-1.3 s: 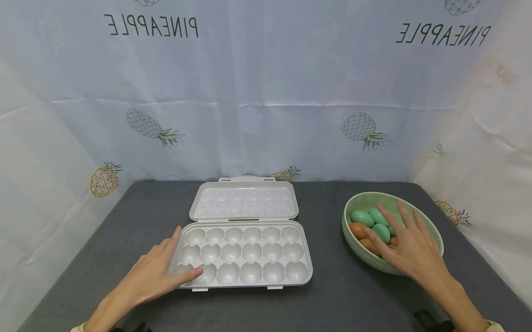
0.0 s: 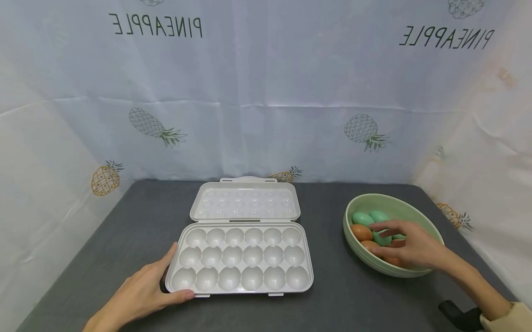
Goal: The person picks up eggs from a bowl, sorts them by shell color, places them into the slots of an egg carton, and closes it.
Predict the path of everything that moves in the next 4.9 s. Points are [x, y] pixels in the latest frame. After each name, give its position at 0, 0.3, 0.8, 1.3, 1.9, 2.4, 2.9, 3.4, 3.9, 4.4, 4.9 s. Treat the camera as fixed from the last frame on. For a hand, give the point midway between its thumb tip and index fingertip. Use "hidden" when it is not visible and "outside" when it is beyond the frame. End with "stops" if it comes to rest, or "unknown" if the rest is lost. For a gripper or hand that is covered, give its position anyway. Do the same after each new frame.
brown egg: [370, 246] [370, 246] [370, 246] [370, 246] [369, 245] [366, 243] [369, 214] [364, 211] [343, 207] [305, 203] [275, 199]
right hand: [375, 243] [377, 242] [377, 246] [374, 246] [367, 250] [364, 245] [371, 214] [366, 210] [342, 205] [304, 203] [272, 199]

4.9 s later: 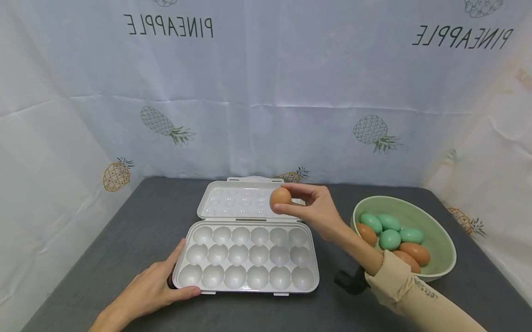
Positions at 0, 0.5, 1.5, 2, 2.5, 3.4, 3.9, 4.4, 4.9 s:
brown egg: [281, 199] [244, 204] [206, 226] [202, 233] stops
right hand: [278, 199] [240, 203] [196, 227] [194, 236] [195, 236] [194, 237] [196, 234] [208, 221] [238, 209]

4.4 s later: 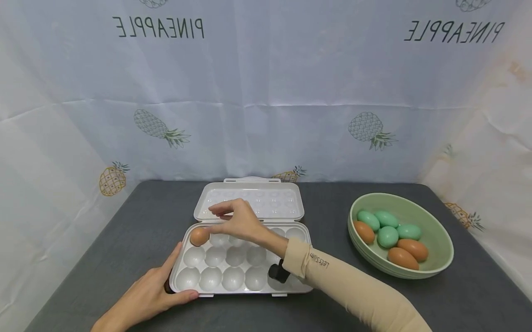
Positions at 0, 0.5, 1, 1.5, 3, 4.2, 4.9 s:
right hand: [204, 222] [234, 210] [277, 201] [322, 200] [365, 223] [359, 228] [359, 228]

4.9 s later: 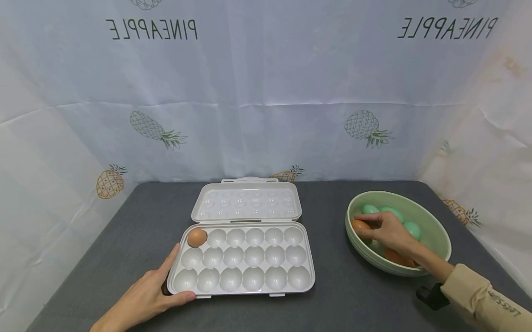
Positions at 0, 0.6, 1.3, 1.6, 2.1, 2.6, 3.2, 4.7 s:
brown egg: [362, 229] [360, 225] [365, 204] [361, 190] [310, 186] [279, 187] [251, 198] [212, 230]
right hand: [357, 226] [357, 222] [368, 198] [365, 185] [311, 180] [277, 183] [248, 195] [204, 230]

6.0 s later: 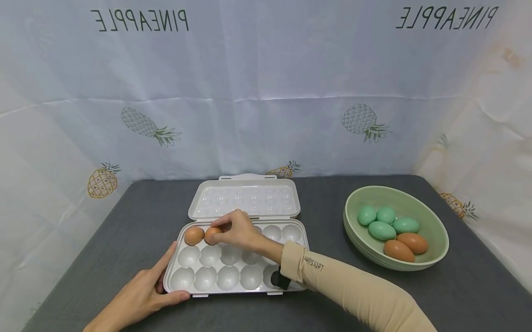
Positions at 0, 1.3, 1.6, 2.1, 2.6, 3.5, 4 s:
right hand: [207, 236] [245, 207] [285, 200] [334, 201] [376, 214] [396, 237] [394, 242]

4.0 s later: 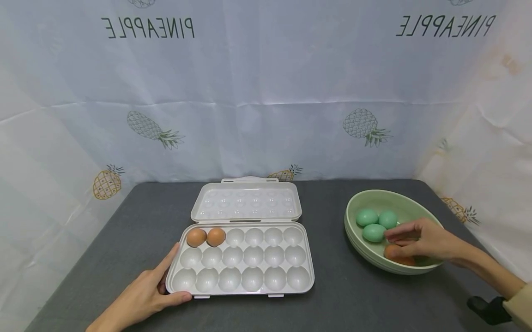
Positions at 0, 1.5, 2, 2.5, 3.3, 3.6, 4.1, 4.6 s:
brown egg: [398, 254] [370, 242] [366, 232] [368, 224] [352, 208] [341, 205] [321, 202] [289, 202]
right hand: [394, 245] [368, 243] [369, 232] [368, 223] [353, 205] [341, 203] [320, 202] [285, 202]

